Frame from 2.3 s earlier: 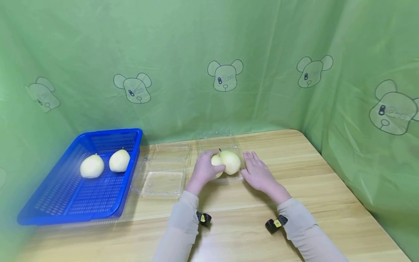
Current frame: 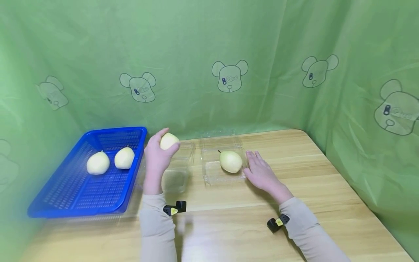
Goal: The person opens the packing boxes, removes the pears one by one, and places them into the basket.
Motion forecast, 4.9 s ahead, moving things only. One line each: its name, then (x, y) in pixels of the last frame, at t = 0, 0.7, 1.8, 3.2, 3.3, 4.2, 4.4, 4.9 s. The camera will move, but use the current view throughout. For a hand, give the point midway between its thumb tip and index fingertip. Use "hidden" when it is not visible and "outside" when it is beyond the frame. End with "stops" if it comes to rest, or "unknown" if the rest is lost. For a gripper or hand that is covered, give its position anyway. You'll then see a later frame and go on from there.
pale yellow pear: (169, 143) (142, 147) (109, 143) (95, 137) (96, 137) (104, 145) (105, 147) (99, 155)
left hand: (184, 135) (156, 137) (122, 131) (108, 126) (109, 127) (119, 136) (120, 138) (113, 144)

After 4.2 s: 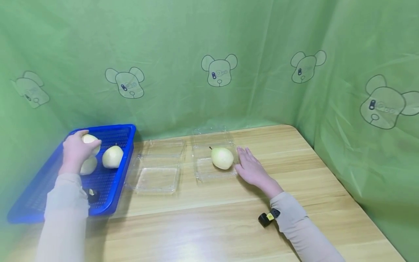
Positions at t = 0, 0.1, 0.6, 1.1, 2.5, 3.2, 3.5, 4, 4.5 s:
pale yellow pear: (90, 144) (91, 146) (85, 155) (79, 161) (84, 170) (86, 168) stops
left hand: (106, 134) (107, 136) (100, 143) (94, 148) (102, 159) (97, 154) (92, 150) (84, 138) (77, 130)

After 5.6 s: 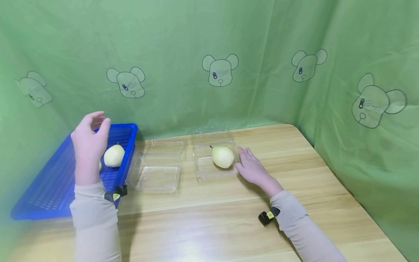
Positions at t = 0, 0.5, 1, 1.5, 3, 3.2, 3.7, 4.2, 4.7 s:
left hand: (117, 114) (151, 116) (179, 118) (205, 124) (232, 148) (233, 149) (236, 151) stops

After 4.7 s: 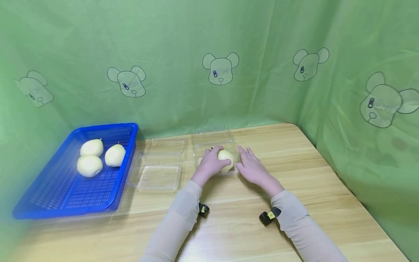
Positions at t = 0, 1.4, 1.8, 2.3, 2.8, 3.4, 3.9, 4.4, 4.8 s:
pale yellow pear: (225, 160) (220, 154) (216, 149) (208, 142) (195, 137) (177, 133) (158, 132) (145, 134) (135, 135)
left hand: (237, 154) (234, 151) (230, 145) (220, 138) (207, 132) (189, 127) (170, 127) (157, 128) (147, 127)

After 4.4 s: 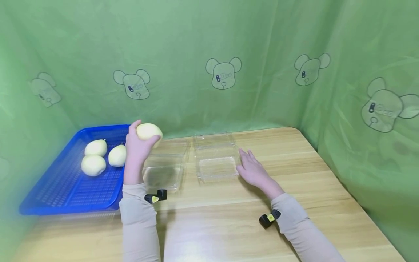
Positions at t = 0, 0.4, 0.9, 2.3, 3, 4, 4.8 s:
pale yellow pear: (149, 135) (139, 135) (123, 132) (99, 138) (103, 148) (111, 160) (115, 163)
left hand: (160, 129) (151, 128) (134, 124) (113, 131) (119, 142) (129, 154) (132, 158)

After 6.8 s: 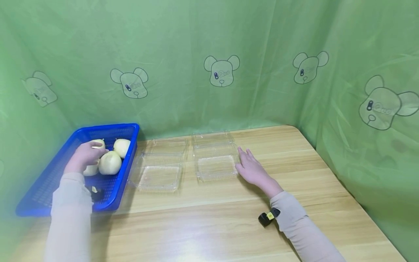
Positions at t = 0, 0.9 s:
left hand: (118, 146) (101, 131)

